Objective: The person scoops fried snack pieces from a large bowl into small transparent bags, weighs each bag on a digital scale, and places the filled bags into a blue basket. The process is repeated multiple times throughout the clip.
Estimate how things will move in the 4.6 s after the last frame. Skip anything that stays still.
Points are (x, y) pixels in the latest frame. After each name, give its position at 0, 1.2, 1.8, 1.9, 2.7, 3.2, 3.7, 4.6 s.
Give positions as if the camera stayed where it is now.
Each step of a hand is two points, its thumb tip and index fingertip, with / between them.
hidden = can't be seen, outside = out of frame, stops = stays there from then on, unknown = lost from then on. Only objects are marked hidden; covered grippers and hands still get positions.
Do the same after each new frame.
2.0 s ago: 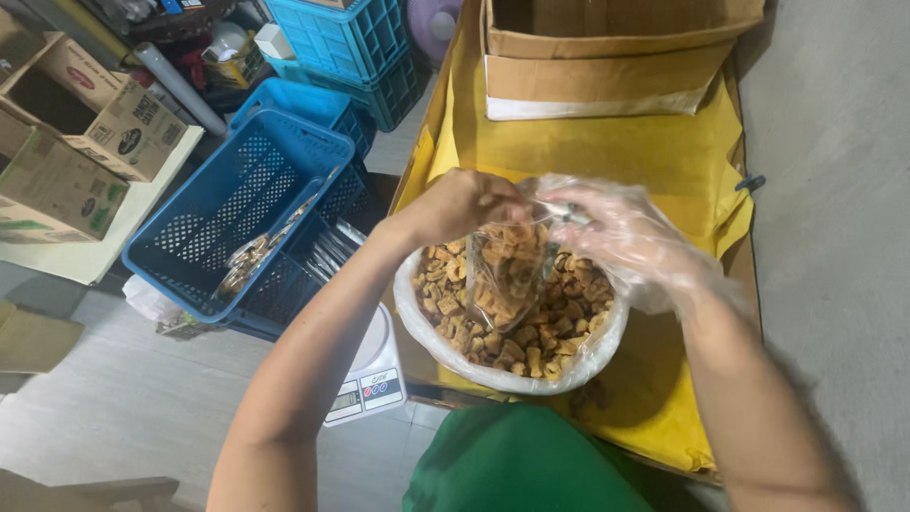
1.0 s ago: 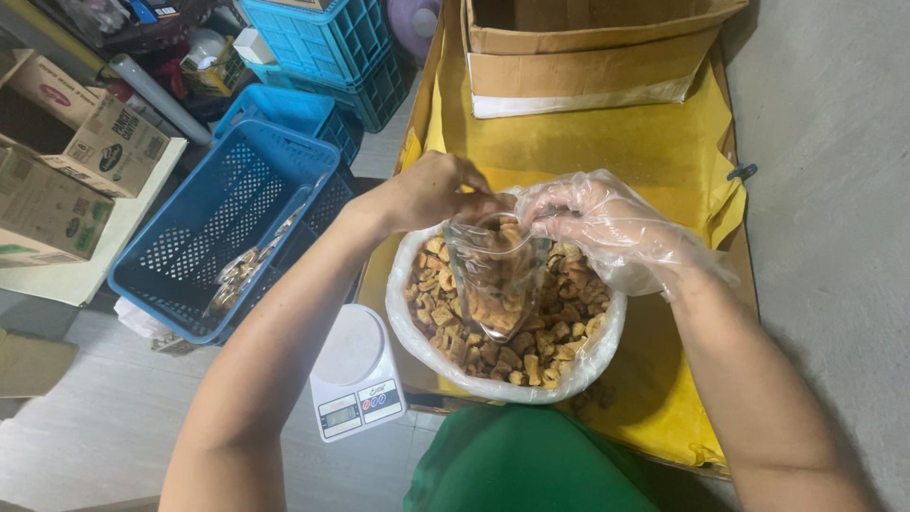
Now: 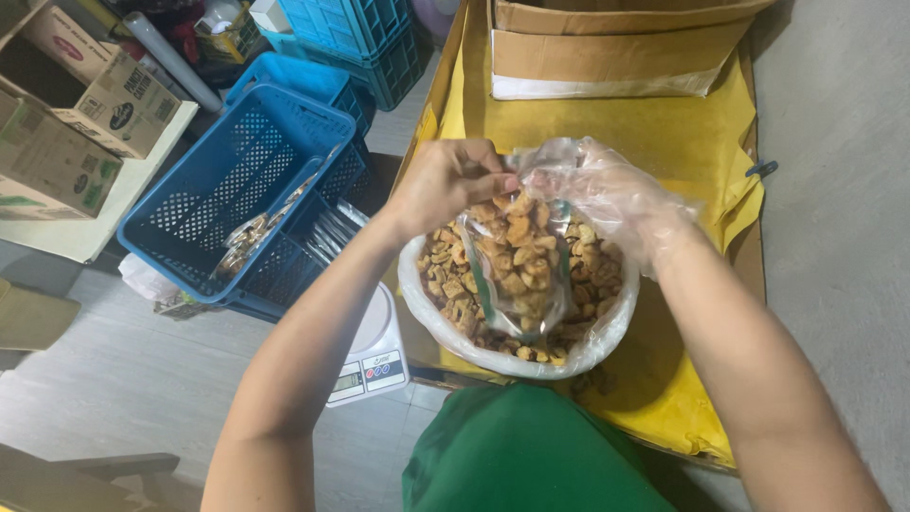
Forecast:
clear snack pouch with silver back: (519, 256) (527, 396) (532, 391) (514, 409) (188, 210) (277, 221) (261, 206) (264, 205)
left hand: (512, 182)/(502, 187) (532, 299)/(511, 291) (457, 336)/(429, 332) (448, 330)/(454, 304) (214, 221)/(218, 201) (302, 242)/(301, 223) (291, 211)/(278, 201) (338, 284)/(341, 288)
right hand: (535, 185)/(529, 169) (543, 302)/(526, 291) (529, 307)/(516, 299) (507, 317)/(491, 313) (286, 230)/(293, 219) (336, 253)/(347, 247) (307, 223)/(319, 218) (346, 264)/(353, 255)

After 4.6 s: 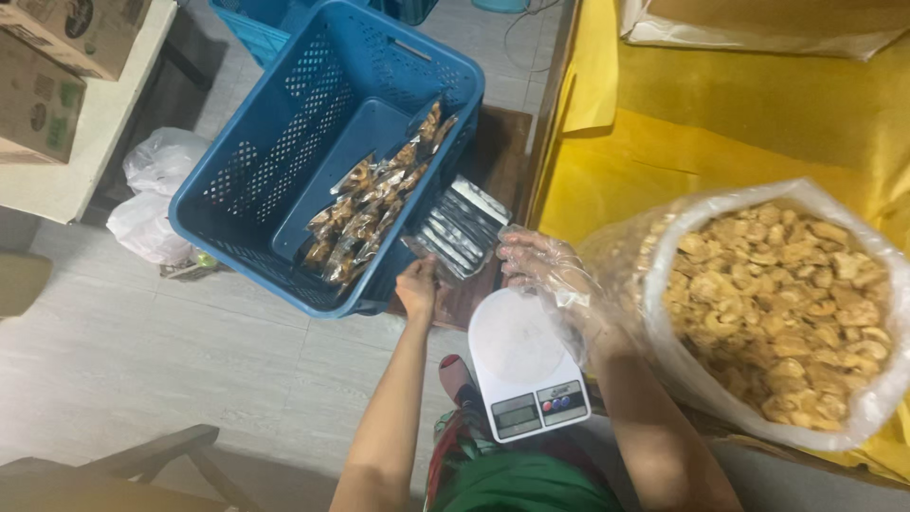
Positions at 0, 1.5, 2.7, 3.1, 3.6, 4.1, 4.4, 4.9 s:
clear snack pouch with silver back: (452, 260) (662, 209) (827, 216) (842, 220) (856, 229) (849, 222) (841, 225) (850, 231)
left hand: (434, 258)/(433, 262) (699, 288)/(733, 243) (691, 186)/(678, 173) (676, 182)/(674, 165) (741, 209)/(715, 165) (707, 185)/(708, 156) (707, 204)/(695, 162) (688, 198)/(697, 168)
right hand: (512, 256)/(505, 240) (706, 256)/(699, 270) outside outside outside outside outside outside

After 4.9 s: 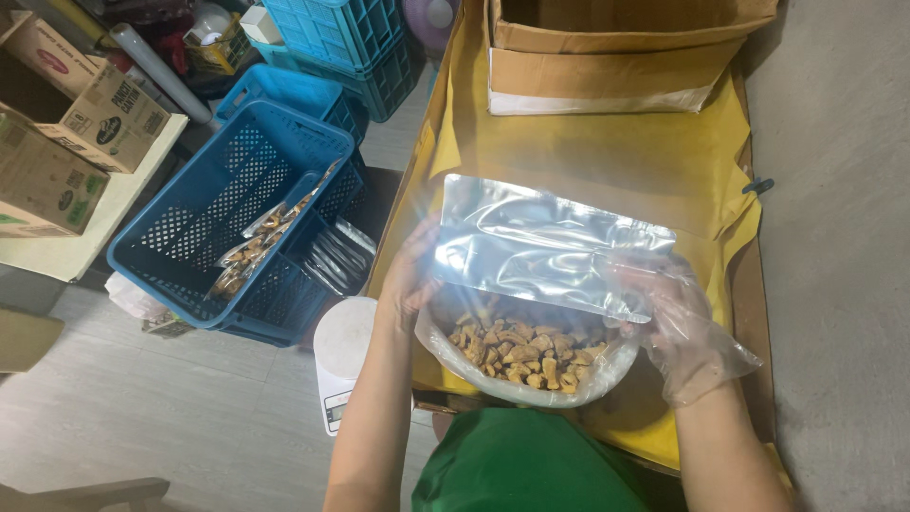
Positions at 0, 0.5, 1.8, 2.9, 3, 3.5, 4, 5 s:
clear snack pouch with silver back: (549, 247) (557, 250) (522, 199) (457, 229) (455, 228) (449, 236) (401, 196) (466, 201)
left hand: (436, 229)/(450, 209) (465, 237)/(450, 218) (521, 215)/(517, 208) (400, 245)/(432, 198) (399, 247)/(433, 201) (394, 251)/(425, 208) (340, 225)/(344, 167) (400, 217)/(412, 171)
right hand: (636, 283)/(619, 268) (626, 267)/(631, 256) (527, 207)/(519, 181) (582, 290)/(565, 256) (577, 304)/(567, 249) (571, 283)/(566, 276) (559, 298)/(549, 283) (677, 345)/(648, 331)

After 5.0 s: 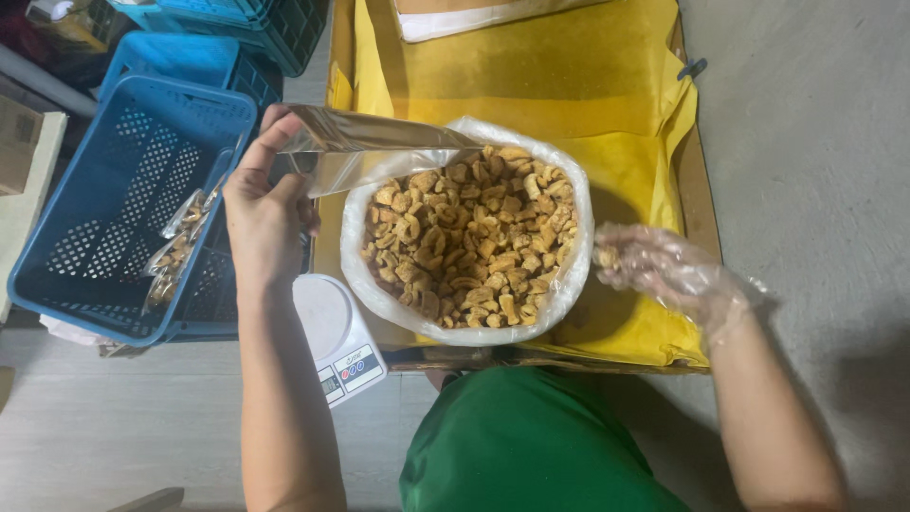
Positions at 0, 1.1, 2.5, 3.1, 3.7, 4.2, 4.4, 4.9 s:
clear snack pouch with silver back: (373, 145) (351, 157) (329, 126) (333, 163) (467, 193) (473, 193) (471, 194) (459, 174)
handful of fried snack pieces: hidden hidden hidden (475, 213) (500, 79) (502, 96) (487, 105) (463, 221)
left hand: (299, 180)/(299, 123) (287, 203)/(279, 141) (267, 157)/(283, 88) (291, 187)/(288, 100) (492, 147)/(492, 139) (487, 136)/(475, 115) (480, 139)/(473, 97) (428, 138)/(427, 100)
right hand: (631, 250)/(603, 242) (545, 206)/(520, 215) (440, 257)/(436, 228) (463, 225)/(452, 218) (514, 28)/(512, 16) (496, 22)/(504, 16) outside (528, 211)/(525, 181)

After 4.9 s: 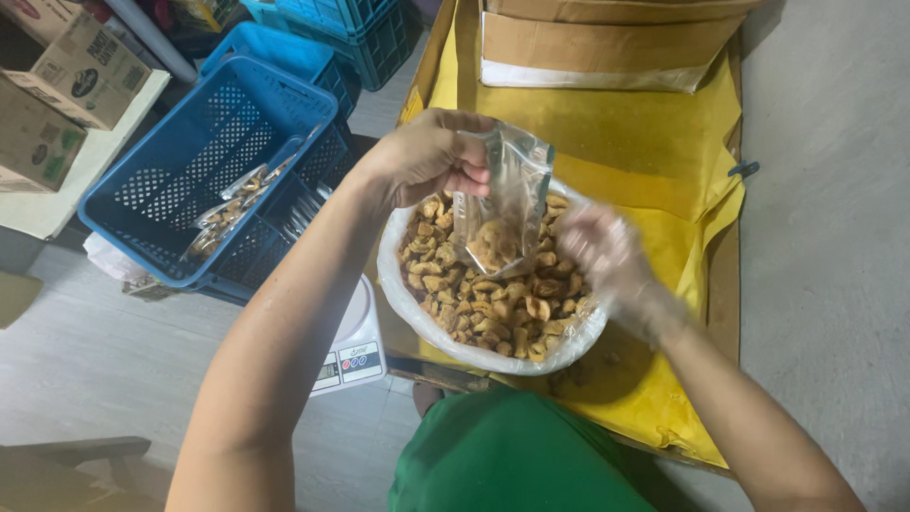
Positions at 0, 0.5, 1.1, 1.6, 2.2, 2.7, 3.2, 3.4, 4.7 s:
clear snack pouch with silver back: (503, 199) (482, 178) (477, 175) (476, 153) (460, 162) (507, 227) (528, 227) (530, 225) (493, 146)
handful of fried snack pieces: (495, 242) (474, 217) (472, 213) (471, 197) (458, 203) (492, 262) hidden hidden hidden
handful of fried snack pieces: hidden hidden hidden hidden (531, 252) (589, 99) (579, 112) (565, 116) hidden
left hand: (486, 159)/(492, 128) (463, 148)/(465, 113) (454, 142)/(458, 103) (445, 124)/(451, 79) (432, 150)/(438, 91) (505, 204)/(515, 153) (556, 168)/(551, 159) (557, 170)/(554, 161) (483, 125)/(490, 78)
right hand: (557, 249)/(561, 221) (516, 313)/(481, 273) (508, 341)/(467, 293) (505, 343)/(469, 295) (524, 244)/(511, 246) (637, 51)/(585, 56) (611, 52)/(595, 51) (610, 62)/(606, 54) (474, 264)/(460, 257)

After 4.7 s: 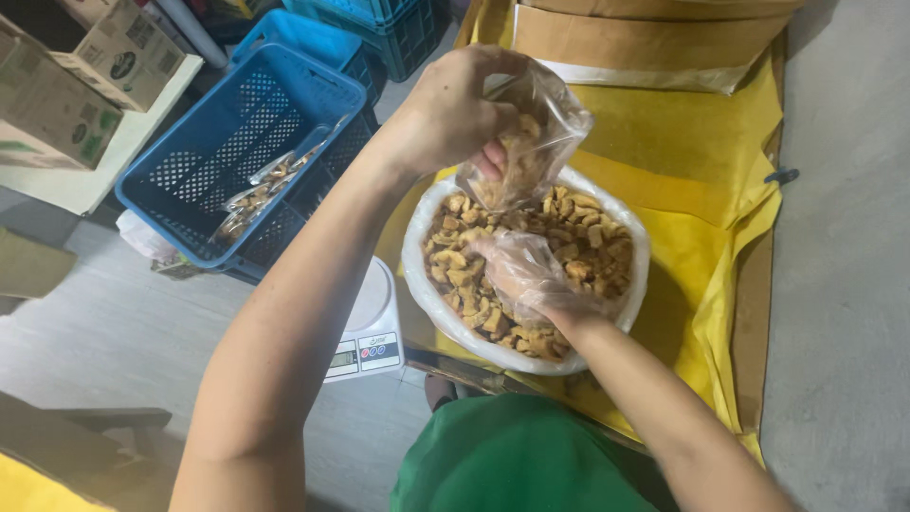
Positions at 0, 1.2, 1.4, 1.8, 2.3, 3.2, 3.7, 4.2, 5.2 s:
clear snack pouch with silver back: (523, 139) (558, 160) (556, 168) (543, 159) (513, 161) (551, 214) (534, 179) (523, 175) (541, 209)
handful of fried snack pieces: hidden hidden hidden hidden (537, 279) (575, 139) hidden hidden hidden
left hand: (514, 118)/(524, 71) (533, 137)/(557, 99) (538, 142)/(557, 105) (520, 139)/(543, 92) (496, 148)/(510, 104) (542, 167)/(555, 151) (516, 158)/(542, 123) (508, 159)/(523, 118) (514, 171)/(541, 148)
right hand: (495, 259)/(481, 252) (667, 313)/(661, 307) (614, 381)/(620, 367) (600, 318)/(583, 274) (522, 304)/(513, 264) (572, 74)/(581, 45) (635, 146)/(639, 124) (543, 290)/(530, 283) (574, 154)/(533, 113)

